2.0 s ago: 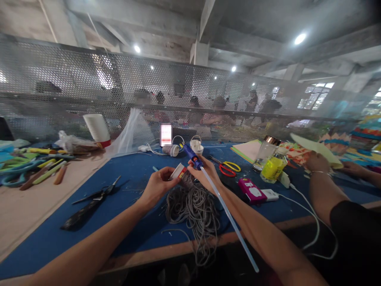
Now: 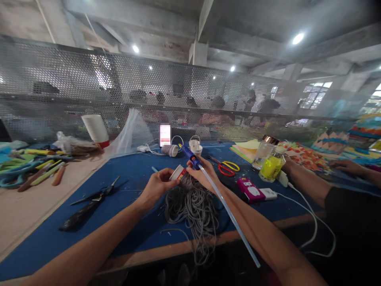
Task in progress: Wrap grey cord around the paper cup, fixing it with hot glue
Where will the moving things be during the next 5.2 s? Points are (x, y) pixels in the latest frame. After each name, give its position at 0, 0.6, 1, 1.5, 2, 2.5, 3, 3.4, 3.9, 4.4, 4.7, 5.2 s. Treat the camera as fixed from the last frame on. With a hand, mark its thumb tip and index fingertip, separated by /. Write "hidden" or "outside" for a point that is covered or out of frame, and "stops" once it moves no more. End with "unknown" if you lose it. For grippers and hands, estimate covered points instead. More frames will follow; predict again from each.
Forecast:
red and white paper cup wrapped in cord: (181, 176) (181, 175) (181, 175) (181, 176) (182, 176) (180, 173) (175, 172) (170, 166) (161, 158) stops
blue hot glue gun: (192, 158) (193, 157) (192, 158) (191, 158) (192, 157) (191, 158) (189, 161) (189, 160) (183, 168) stops
left hand: (182, 181)/(179, 178) (181, 180)/(179, 177) (181, 181)/(179, 178) (181, 181)/(179, 177) (179, 179)/(180, 176) (179, 176)/(177, 177) (177, 174)/(174, 175) (173, 170)/(170, 168) (167, 165)/(164, 161) stops
right hand: (189, 167)/(189, 165) (189, 166)/(190, 163) (189, 166)/(189, 165) (190, 166)/(189, 165) (189, 166)/(190, 164) (188, 166)/(189, 164) (185, 170)/(186, 167) (184, 168)/(184, 167) (180, 176)/(182, 177) (179, 177)/(186, 180) stops

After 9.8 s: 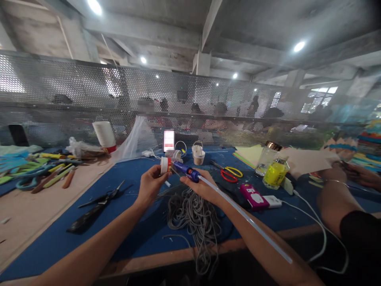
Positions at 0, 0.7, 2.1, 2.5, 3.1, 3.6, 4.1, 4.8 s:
red and white paper cup wrapped in cord: (168, 165) (173, 168) (184, 179) stops
blue hot glue gun: (188, 172) (189, 167) (198, 161) (199, 160) (199, 161) stops
left hand: (173, 172)/(170, 169) (175, 174)/(173, 172) (184, 186)/(183, 183) stops
right hand: (184, 179)/(190, 182) (187, 176)/(192, 176) (193, 168)/(194, 167) (195, 167)/(194, 166) (194, 168)/(194, 167) (193, 171)/(193, 169) stops

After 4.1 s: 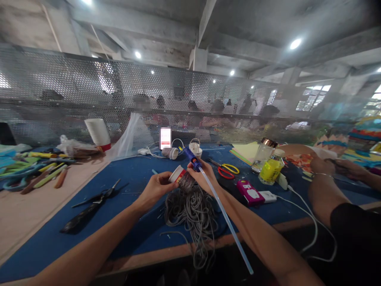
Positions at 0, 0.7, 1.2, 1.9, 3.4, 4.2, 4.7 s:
red and white paper cup wrapped in cord: (182, 178) (181, 178) (181, 178) (179, 175) (162, 160) stops
blue hot glue gun: (193, 160) (193, 159) (193, 160) (193, 159) (182, 172) stops
left hand: (180, 184)/(180, 181) (181, 185)/(179, 182) (180, 184)/(179, 182) (177, 178)/(178, 179) (166, 167)/(165, 167) stops
right hand: (190, 169)/(189, 168) (190, 169)/(189, 168) (190, 169)/(189, 167) (189, 166)/(189, 165) (178, 181)/(180, 181) (178, 181)/(181, 183) (179, 181)/(183, 184)

